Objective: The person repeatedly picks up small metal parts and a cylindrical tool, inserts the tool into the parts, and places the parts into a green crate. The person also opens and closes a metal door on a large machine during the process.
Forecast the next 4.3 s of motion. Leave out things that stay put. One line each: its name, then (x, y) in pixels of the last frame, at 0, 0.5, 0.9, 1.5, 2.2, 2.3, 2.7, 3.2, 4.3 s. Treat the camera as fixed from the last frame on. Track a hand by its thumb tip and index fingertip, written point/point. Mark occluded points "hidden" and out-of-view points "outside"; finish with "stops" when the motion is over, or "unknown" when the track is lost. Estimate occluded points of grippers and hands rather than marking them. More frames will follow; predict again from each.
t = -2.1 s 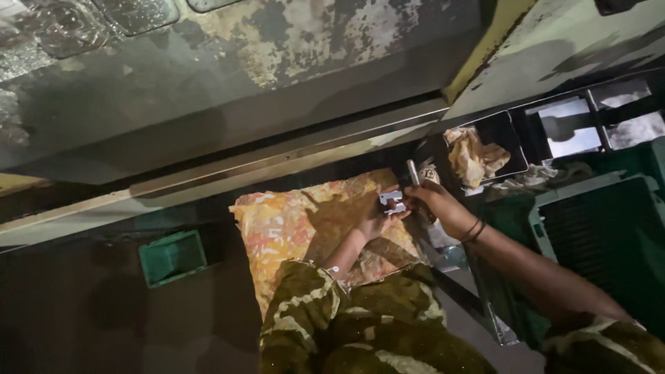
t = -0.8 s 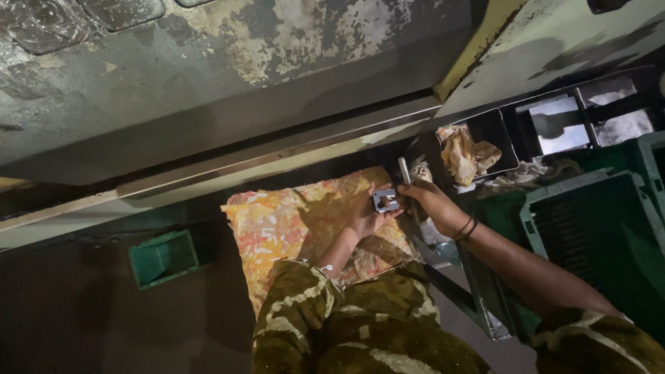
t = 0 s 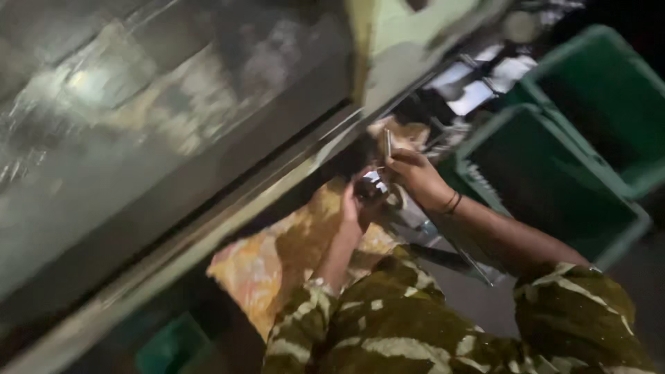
small metal gauge block: (371, 187) (433, 207) (444, 237) (425, 217) (415, 194) (415, 193) (406, 197) (357, 197) (367, 198)
steel rod: (390, 156) (539, 193) (505, 207) hidden hidden hidden hidden hidden hidden
steel rod: hidden hidden hidden hidden hidden hidden hidden (579, 108) (389, 155)
left hand: (353, 180)/(368, 170) (413, 187)/(444, 188) (427, 217)/(454, 219) (404, 199)/(431, 198) (393, 181)/(417, 179) (395, 181)/(419, 179) (386, 185)/(407, 181) (336, 189)/(357, 179) (349, 190)/(369, 182)
right hand: (392, 162)/(386, 155) (545, 188)/(540, 187) (505, 198)/(506, 200) (574, 158)/(579, 152) (552, 120)/(546, 119) (553, 116)/(552, 118) (568, 109)/(562, 100) (583, 88)/(572, 91) (383, 148)/(379, 160)

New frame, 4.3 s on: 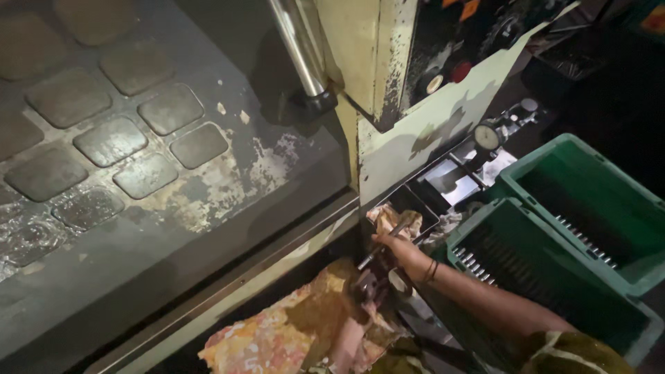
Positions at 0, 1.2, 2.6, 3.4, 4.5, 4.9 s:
right hand: (378, 236)/(374, 247) (376, 246)/(374, 261) stops

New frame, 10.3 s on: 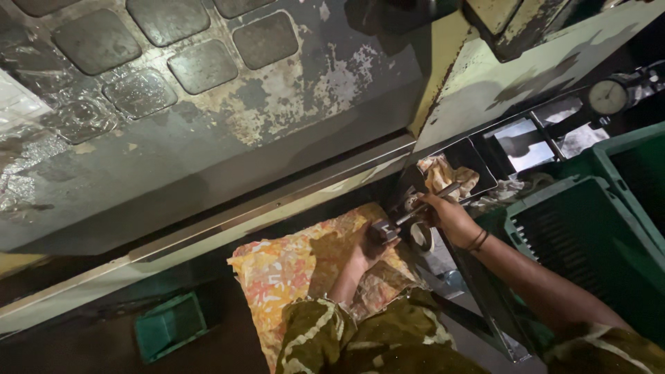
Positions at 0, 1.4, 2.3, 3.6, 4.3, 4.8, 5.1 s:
small metal gauge block: (383, 232) (364, 77) outside outside outside stops
steel rod: (428, 204) (437, 180) (402, 167) (177, 45) (163, 9) (107, 23) (113, 19)
steel rod: hidden hidden hidden (108, 32) (140, 10) (134, 27) (124, 40)
grey sliding machine door with handle: (196, 78) (196, 78) (169, 55) outside outside stops
left hand: (369, 216)/(385, 216) (390, 97)/(374, 50) outside outside outside outside outside
right hand: (426, 196)/(418, 202) (440, 170)/(428, 179) (420, 146)/(407, 153) (161, 41)/(169, 54) outside outside outside/(90, 4)

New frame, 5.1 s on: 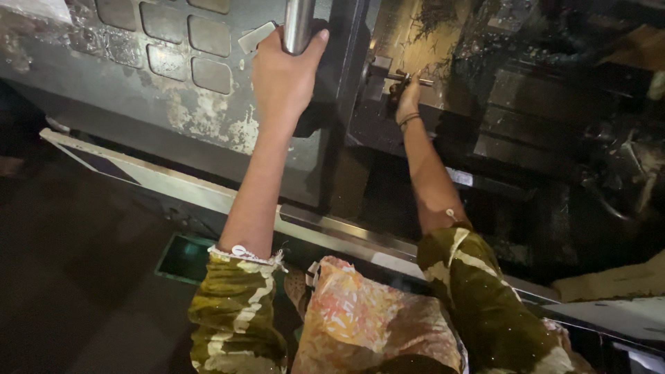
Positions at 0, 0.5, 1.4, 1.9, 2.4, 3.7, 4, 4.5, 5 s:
small metal gauge block: (258, 37) (256, 37) (253, 37) (252, 36) (250, 65) (579, 154) (662, 176) (658, 193) (539, 303)
steel rod: (412, 80) (404, 82) (396, 79) (395, 79) (396, 81) hidden hidden hidden hidden
steel rod: (396, 90) (421, 95) (406, 96) (403, 98) (440, 154) outside outside outside outside
grey sliding machine door with handle: (169, 71) (169, 71) (169, 71) (169, 71) (165, 74) (415, 126) (466, 136) (476, 135) (457, 141)
left hand: (322, 34)/(301, 46) (323, 31)/(300, 45) (317, 32)/(294, 44) (314, 33)/(294, 46) (308, 52)/(299, 56) outside/(630, 161) outside outside (551, 310)/(571, 291)
right hand: (425, 55)/(395, 58) (415, 71)/(430, 70) (393, 90)/(404, 76) (390, 95)/(405, 80) (411, 153)/(413, 132) outside outside outside outside

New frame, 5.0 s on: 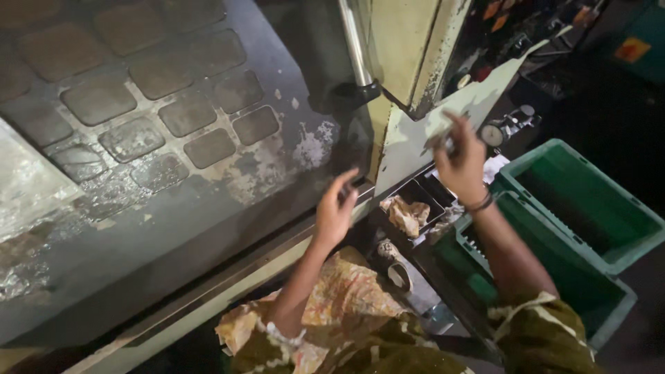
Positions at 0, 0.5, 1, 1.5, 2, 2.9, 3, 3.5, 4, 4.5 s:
small metal gauge block: (346, 194) (348, 250) (362, 272) (379, 250) (376, 276) (384, 275) (384, 275) (385, 275) (384, 276) (375, 282)
steel rod: (441, 143) (375, 227) (376, 225) (390, 224) (386, 236) (387, 238) (387, 239) (386, 247) (388, 239) (385, 265)
left hand: (354, 192)/(352, 170) (355, 254)/(335, 229) (364, 265)/(357, 255) (370, 243)/(378, 239) (366, 264)/(378, 260) (372, 267)/(382, 267) (372, 268)/(382, 265) (378, 270)/(381, 269) (379, 271)/(383, 268) (360, 264)/(386, 270)
right hand: (440, 143)/(444, 110) (370, 238)/(361, 229) (375, 229)/(368, 219) (387, 230)/(385, 228) (388, 243)/(385, 241) (389, 245)/(384, 240) (390, 246)/(384, 240) (390, 252)/(383, 245) (392, 246)/(385, 241) (390, 270)/(389, 262)

